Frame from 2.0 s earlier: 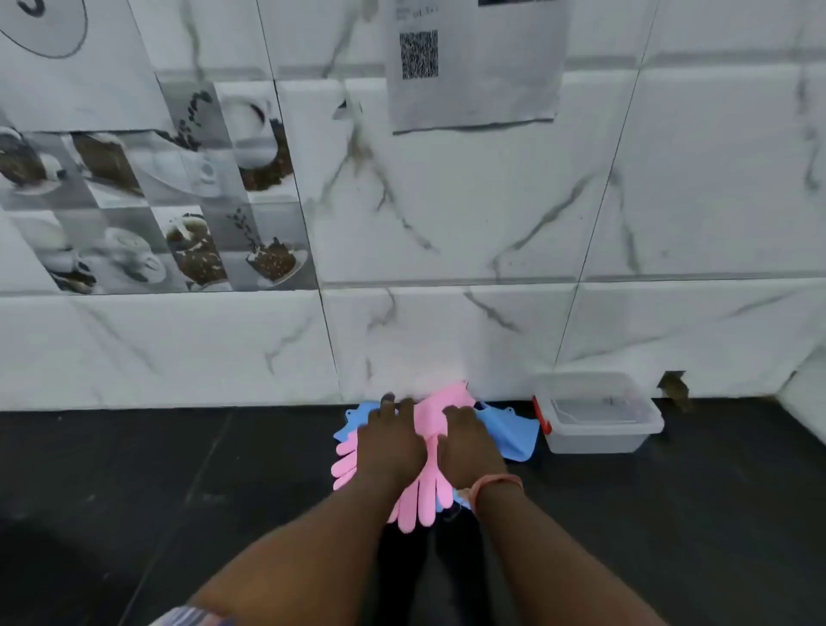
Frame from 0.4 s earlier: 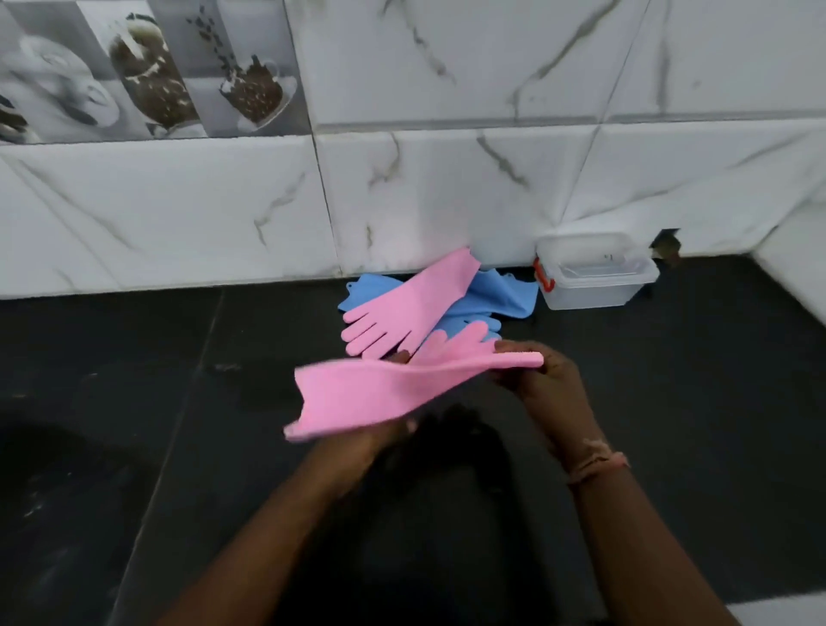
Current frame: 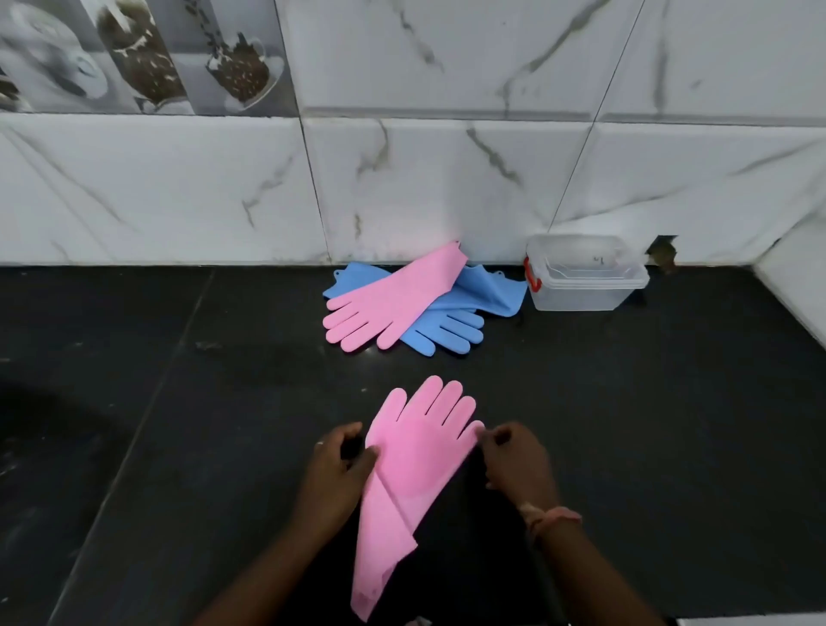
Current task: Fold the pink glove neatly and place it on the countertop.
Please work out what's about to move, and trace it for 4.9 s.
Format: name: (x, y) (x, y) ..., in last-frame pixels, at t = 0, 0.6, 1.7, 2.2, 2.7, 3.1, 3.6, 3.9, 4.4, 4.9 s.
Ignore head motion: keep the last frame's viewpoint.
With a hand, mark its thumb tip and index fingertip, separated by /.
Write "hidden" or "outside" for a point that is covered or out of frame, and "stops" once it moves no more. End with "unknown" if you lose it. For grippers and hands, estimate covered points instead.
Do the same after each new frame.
pink rubber glove: (408, 478) (421, 481) (418, 457) (443, 520) stops
pink rubber glove: (398, 298) (398, 298) (398, 298) (396, 294) (432, 445) (429, 417) (423, 449) (426, 443) (423, 453) (424, 441)
right hand: (477, 427)/(484, 445) (445, 391)/(449, 378) (405, 361)/(391, 353) (472, 201)/(461, 193) (492, 338)/(462, 351) (534, 317)/(492, 321) (440, 401)/(451, 408) (450, 394)/(460, 364) (451, 404)/(463, 388) (452, 400)/(462, 381)

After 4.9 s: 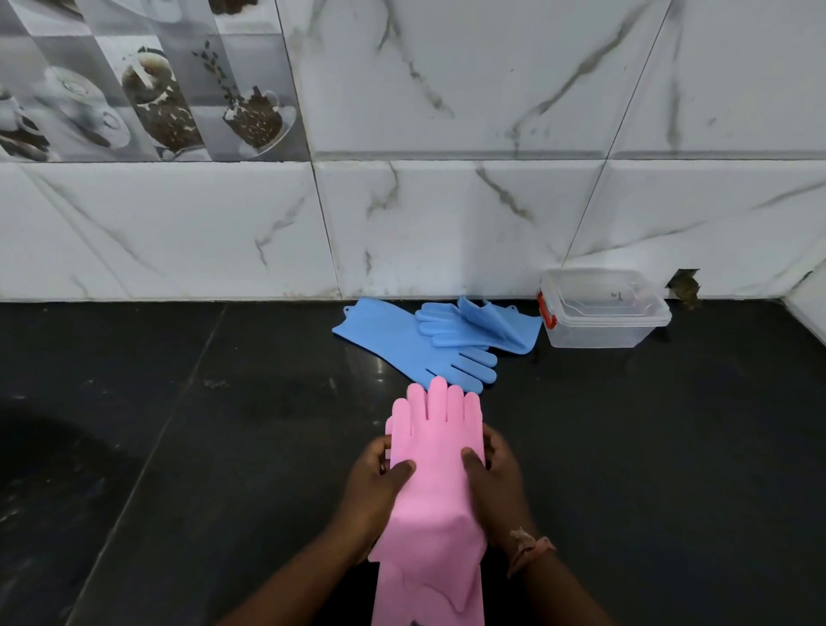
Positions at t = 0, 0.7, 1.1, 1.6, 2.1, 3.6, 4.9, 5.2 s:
pink rubber glove: (435, 488) (429, 502) (431, 507) (434, 505) (433, 505) (430, 496) (433, 502) (434, 503)
left hand: (411, 459)/(406, 443) (408, 464)/(399, 449) (396, 547)/(388, 544) (387, 560)/(387, 565) (403, 509)/(391, 500) (398, 455)/(383, 437) (402, 544)/(387, 544) (404, 553)/(387, 547)
right hand: (464, 447)/(474, 425) (455, 452)/(475, 429) (468, 488)/(491, 465) (469, 550)/(479, 553) (454, 501)/(477, 524) (454, 451)/(469, 444) (464, 557)/(471, 542) (469, 567)/(472, 544)

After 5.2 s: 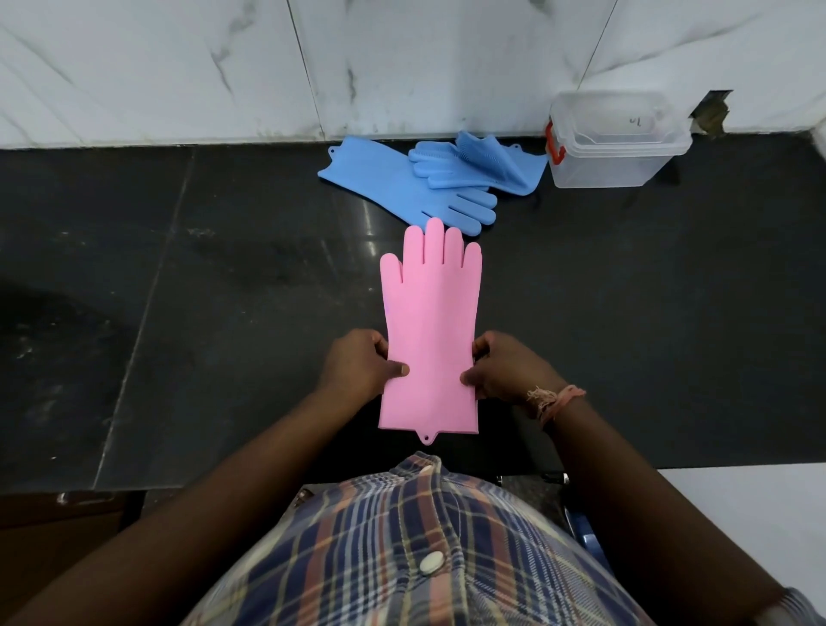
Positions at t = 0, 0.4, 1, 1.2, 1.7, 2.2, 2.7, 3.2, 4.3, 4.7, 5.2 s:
pink rubber glove: hidden hidden hidden hidden hidden hidden (433, 296) (431, 291) (430, 292) (433, 294) (438, 239)
pink rubber glove: (431, 333) (430, 333) (431, 334) (431, 333) (431, 337) (431, 337) (433, 290) (431, 285) (431, 286) (433, 288) (439, 230)
left hand: (405, 370)/(389, 366) (406, 372)/(388, 365) (407, 367)/(379, 345) (399, 332)/(407, 305) (379, 340)/(400, 331) (393, 346)/(400, 348) (391, 318)/(384, 334) (391, 308)/(382, 326) (401, 313)/(389, 311) (404, 279)/(394, 282) (419, 240)/(409, 220)
right hand: (464, 378)/(467, 361) (469, 385)/(466, 363) (482, 394)/(482, 378) (467, 320)/(460, 306) (467, 353)/(456, 339) (479, 352)/(463, 324) (481, 319)/(476, 330) (468, 302)/(473, 316) (463, 290)/(475, 311) (464, 279)/(472, 279) (481, 244)/(477, 211)

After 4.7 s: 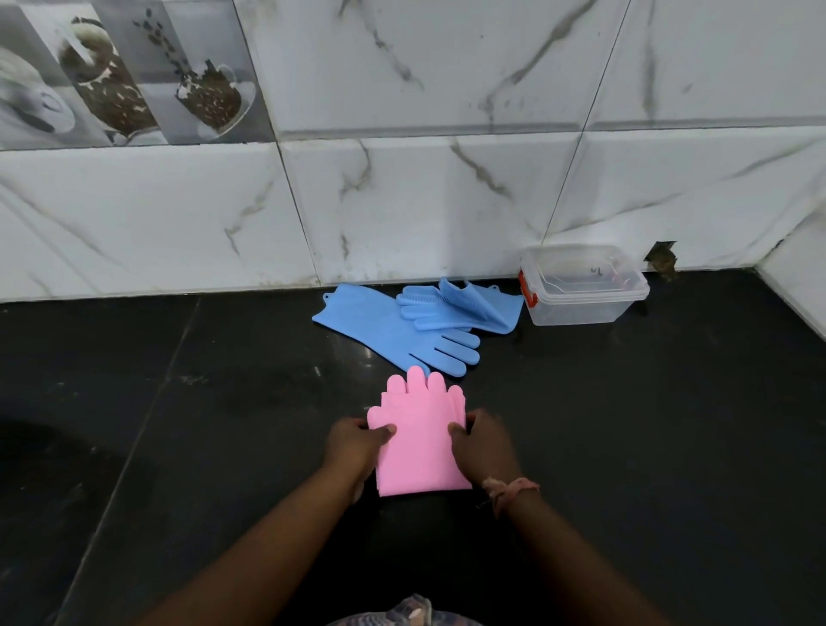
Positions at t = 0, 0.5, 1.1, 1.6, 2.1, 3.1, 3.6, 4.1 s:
pink rubber glove: (421, 441) (423, 394) (427, 476) (421, 485) (445, 483) (546, 403) (559, 407) (564, 402)
pink rubber glove: (421, 435) (423, 385) (427, 476) (421, 485) (445, 483) (546, 403) (559, 407) (564, 402)
left hand: (391, 428)/(381, 428) (403, 398)/(394, 373) (366, 493)/(409, 470) (386, 447)/(369, 429) (396, 462)/(420, 449) (550, 433)/(547, 419) (542, 451)/(548, 460) (447, 398)/(432, 374)
right hand: (452, 424)/(460, 422) (464, 398)/(458, 365) (482, 475)/(462, 473) (439, 461)/(457, 457) (458, 449)/(442, 431) (584, 387)/(564, 371) (581, 382)/(560, 371) (482, 389)/(465, 375)

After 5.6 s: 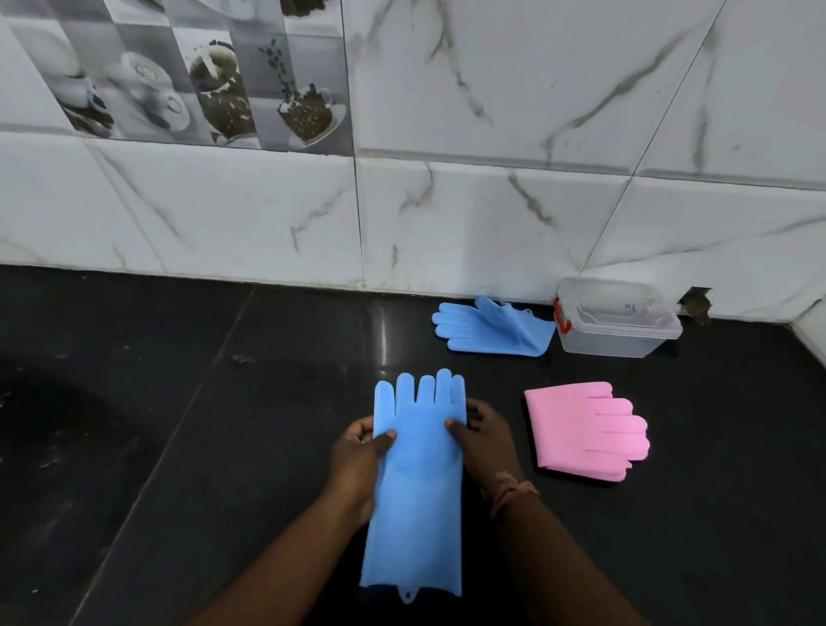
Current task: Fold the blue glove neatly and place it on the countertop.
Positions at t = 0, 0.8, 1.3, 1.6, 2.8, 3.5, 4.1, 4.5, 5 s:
blue rubber glove: (417, 484) (438, 455) (437, 451) (435, 501) (435, 501) (435, 501) hidden hidden hidden
blue rubber glove: (494, 329) (494, 329) (453, 321) (458, 427) (430, 427) (429, 438) (430, 451) stops
left hand: (395, 437)/(392, 424) (417, 462)/(409, 404) (433, 401)/(404, 360) (442, 388)/(453, 382) (425, 404)/(424, 391) (425, 472)/(386, 442) (405, 514)/(394, 483) (389, 502)/(390, 482) (393, 468)/(388, 457)
right hand: (447, 424)/(452, 404) (463, 368)/(466, 346) (497, 269)/(508, 260) (478, 335)/(484, 334) (449, 403)/(449, 390) (451, 470)/(464, 444) (459, 499)/(467, 463) (456, 504)/(474, 495) (460, 464)/(477, 478)

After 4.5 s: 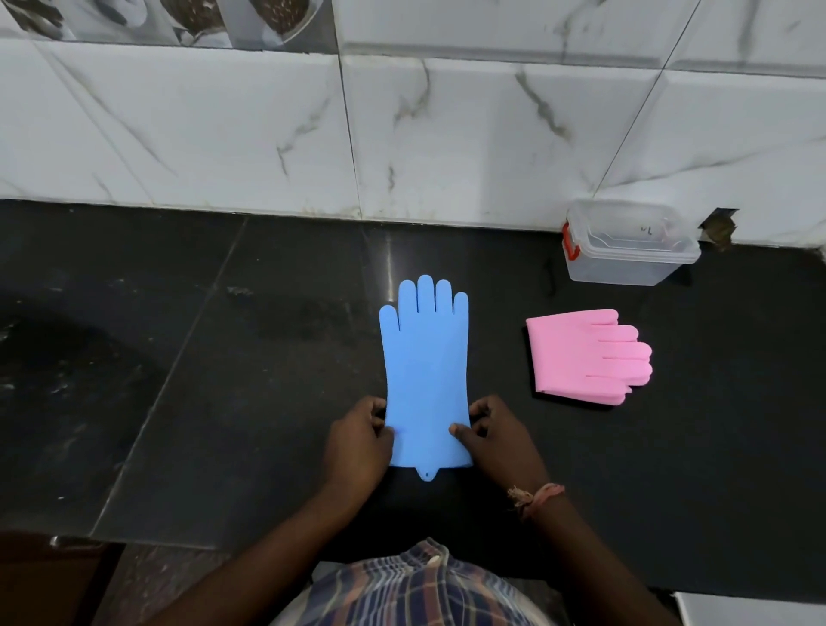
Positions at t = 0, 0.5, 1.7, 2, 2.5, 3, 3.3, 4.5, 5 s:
left hand: (386, 424)/(387, 406) (390, 393)/(385, 382) (394, 341)/(389, 340) (393, 341)/(387, 342) (392, 342)/(387, 344) (392, 343)/(383, 344) (397, 362)/(391, 344) (374, 411)/(386, 403) (395, 398)/(401, 388)
right hand: (452, 426)/(470, 417) (457, 388)/(474, 402) (459, 340)/(469, 352) (456, 339)/(465, 352) (457, 339)/(464, 352) (457, 339)/(466, 351) (458, 344)/(470, 343) (474, 391)/(464, 376) (483, 424)/(467, 404)

